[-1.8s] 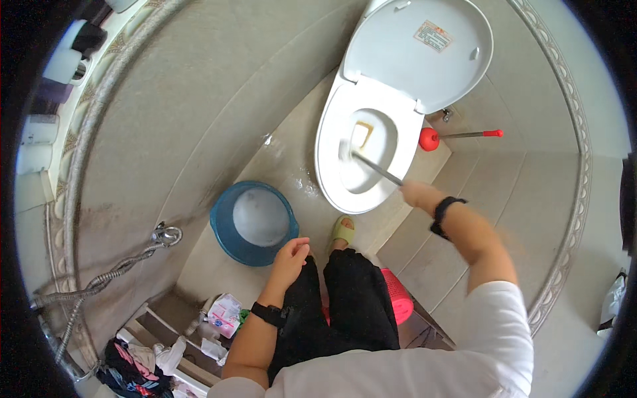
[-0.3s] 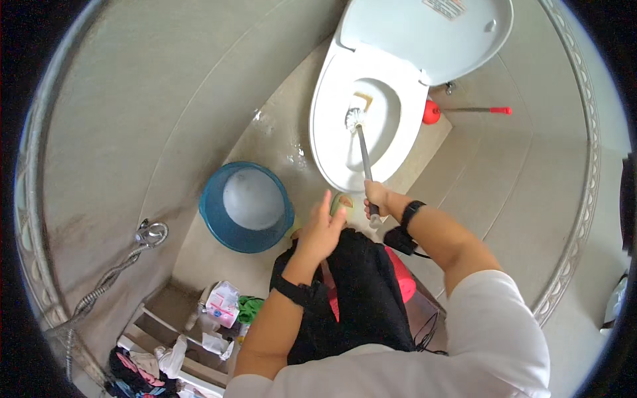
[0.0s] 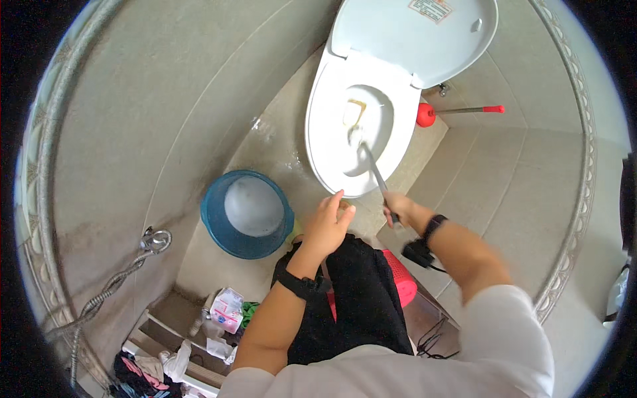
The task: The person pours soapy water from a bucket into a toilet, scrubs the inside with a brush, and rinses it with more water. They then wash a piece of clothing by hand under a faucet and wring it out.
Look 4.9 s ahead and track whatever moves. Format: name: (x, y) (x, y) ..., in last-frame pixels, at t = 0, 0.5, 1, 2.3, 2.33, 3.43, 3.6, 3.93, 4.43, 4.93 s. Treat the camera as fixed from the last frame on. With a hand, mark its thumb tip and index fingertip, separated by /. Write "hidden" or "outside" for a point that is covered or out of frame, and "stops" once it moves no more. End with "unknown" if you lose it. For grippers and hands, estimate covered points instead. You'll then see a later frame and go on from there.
toilet brush with metal handle: (374, 171) (369, 186) (361, 186) (463, 135) stops
white toilet seat: (360, 127) (360, 127) (360, 127) (330, 134) (328, 132) (415, 23) (410, 32) stops
left hand: (348, 207)/(337, 192) (320, 227)/(316, 222) (319, 213)/(314, 209) (312, 196)/(311, 197) (312, 196)/(311, 197) (465, 2)/outside (454, 20)/outside (307, 117)/(296, 110) (242, 242)/(236, 246) (235, 252)/(233, 253)
right hand: (382, 188)/(380, 204) (383, 225)/(380, 236) (378, 228)/(374, 239) (485, 145)/(480, 140) (484, 145)/(478, 141) (461, 147)/(451, 146) (458, 157)/(448, 157) (414, 165)/(405, 162) (287, 203)/(292, 196) (293, 200)/(297, 196)

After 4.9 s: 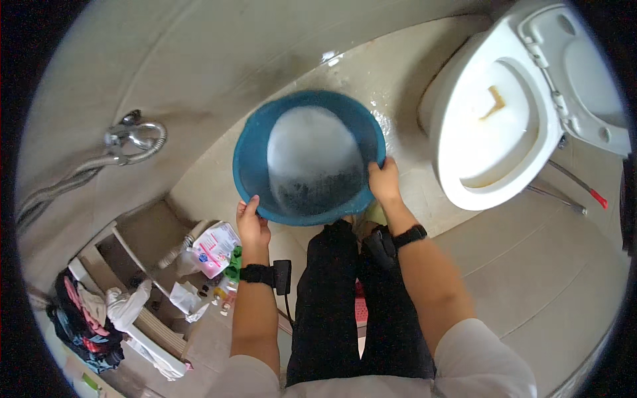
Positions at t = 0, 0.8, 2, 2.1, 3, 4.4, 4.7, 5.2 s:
blue plastic bucket: (310, 159) (447, 221) (467, 169) (458, 170) (289, 187) (274, 150) stops
chrome faucet handle: (130, 119) (130, 119) (130, 119) (130, 119) (130, 119) (113, 133) (116, 139) (116, 139)
left hand: (257, 195)/(254, 195) (562, 329)/(547, 347) (597, 325)/(584, 342) (580, 327)/(563, 347) (246, 253)/(244, 246) (202, 126)/(210, 112) (209, 114)/(211, 107) (194, 124)/(197, 113)
right hand: (373, 162)/(377, 159) (464, 237)/(461, 215) (479, 225)/(475, 206) (475, 225)/(470, 208) (345, 202)/(364, 181) (110, 108)/(109, 97) (164, 100)/(167, 89) (211, 101)/(201, 107)

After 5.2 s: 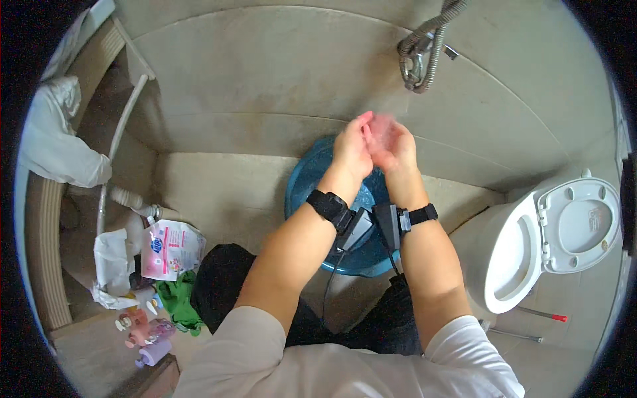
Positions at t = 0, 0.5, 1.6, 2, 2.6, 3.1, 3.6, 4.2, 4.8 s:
left hand: (365, 114)/(371, 112) (370, 116)/(375, 113) (369, 119)/(358, 121) (356, 115)/(367, 114) (374, 126)/(377, 119) (376, 124)/(379, 117) (378, 122)/(379, 113) (377, 123)/(381, 116) (377, 126)/(380, 119)
right hand: (391, 117)/(385, 112) (403, 121)/(392, 115) (402, 119)/(388, 113) (394, 127)/(385, 116) (390, 139)/(383, 130) (396, 131)/(386, 125) stops

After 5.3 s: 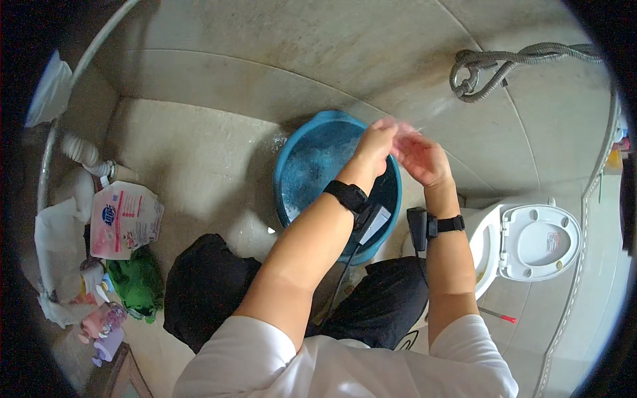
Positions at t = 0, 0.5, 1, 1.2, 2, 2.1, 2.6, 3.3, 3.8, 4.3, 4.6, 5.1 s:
blue plastic bucket: (336, 185) (336, 185) (336, 185) (336, 185) (325, 187) (322, 199) (459, 230) (522, 242) (522, 255) (454, 252) (359, 223) (386, 196)
chrome faucet handle: (504, 82) (504, 82) (504, 82) (499, 74) (483, 69) (481, 69) (471, 66) (471, 66) (471, 66) (471, 66) (471, 66) (473, 72)
left hand: (397, 121)/(395, 115) (389, 110)/(394, 104) (398, 121)/(399, 114) (397, 122)/(397, 115) (280, 168)/(265, 156) (268, 178)/(255, 166) (492, 159)/(477, 161) (575, 276)/(566, 271) (576, 279)/(566, 268) (462, 273)/(441, 272) (328, 298)/(313, 303) (366, 271)/(347, 270)
right hand: (412, 129)/(400, 125) (414, 122)/(403, 113) (491, 105)/(485, 91) (510, 80)/(505, 66) (375, 219)/(381, 217) (371, 233)/(374, 231) (465, 282)/(460, 280) (452, 293)/(443, 286) (450, 295)/(442, 286) (475, 274)/(476, 262) (489, 112)/(477, 112) (477, 79)/(469, 83)

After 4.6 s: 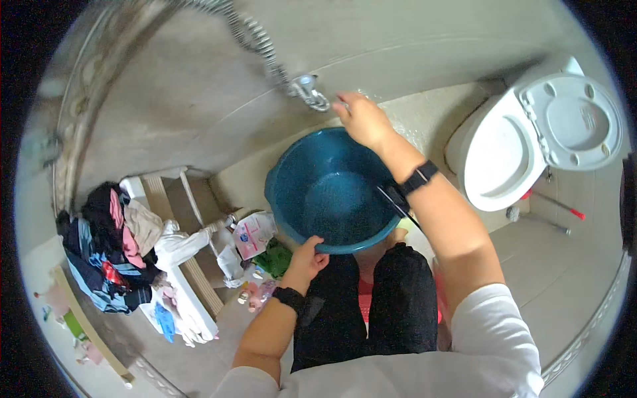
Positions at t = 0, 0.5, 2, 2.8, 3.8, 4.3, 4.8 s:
blue plastic bucket: (336, 190) (343, 169) (323, 173) (336, 172) (324, 175) (322, 171) (392, 189)
left hand: (318, 235)/(316, 238) (330, 220)/(330, 219) (326, 196)/(328, 201) (329, 210)/(323, 211) (311, 208)/(310, 210) (308, 212)/(306, 212) (353, 219)/(345, 213)
right hand: (338, 105)/(343, 98) (322, 81)/(327, 79) (324, 76)/(326, 75) (327, 76)/(326, 75) (327, 77)/(328, 76) (315, 110)/(317, 95) (391, 254)/(394, 246)

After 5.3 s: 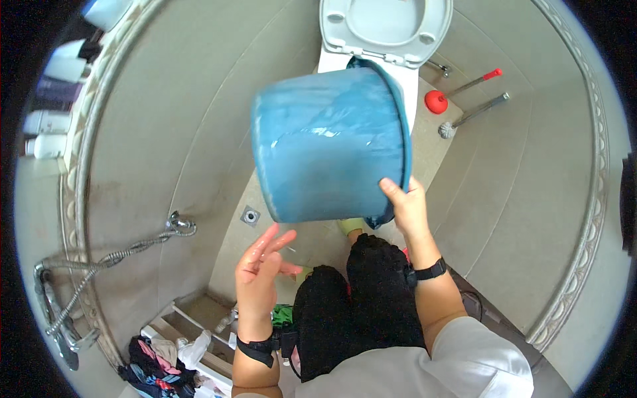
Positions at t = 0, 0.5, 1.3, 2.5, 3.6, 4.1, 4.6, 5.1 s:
blue plastic bucket: (333, 144) (362, 120) (280, 232) (381, 203) (385, 190) stops
red plastic stool: (352, 309) (352, 309) (352, 309) (352, 309) (330, 283) (337, 286) hidden hidden
left hand: (275, 253)/(273, 225) (310, 265)/(311, 244) (319, 335)/(308, 322) (341, 319)/(344, 313) (333, 284)/(332, 277) (339, 283)/(336, 279) (272, 251)/(249, 237) (240, 315)/(206, 310)
right hand: (381, 180)/(380, 173) (446, 150)/(428, 138) (305, 262)/(301, 255) (375, 231)/(382, 223) (293, 203)/(293, 200) (255, 228)/(254, 222) (247, 241)/(244, 219) (246, 272)/(240, 237)

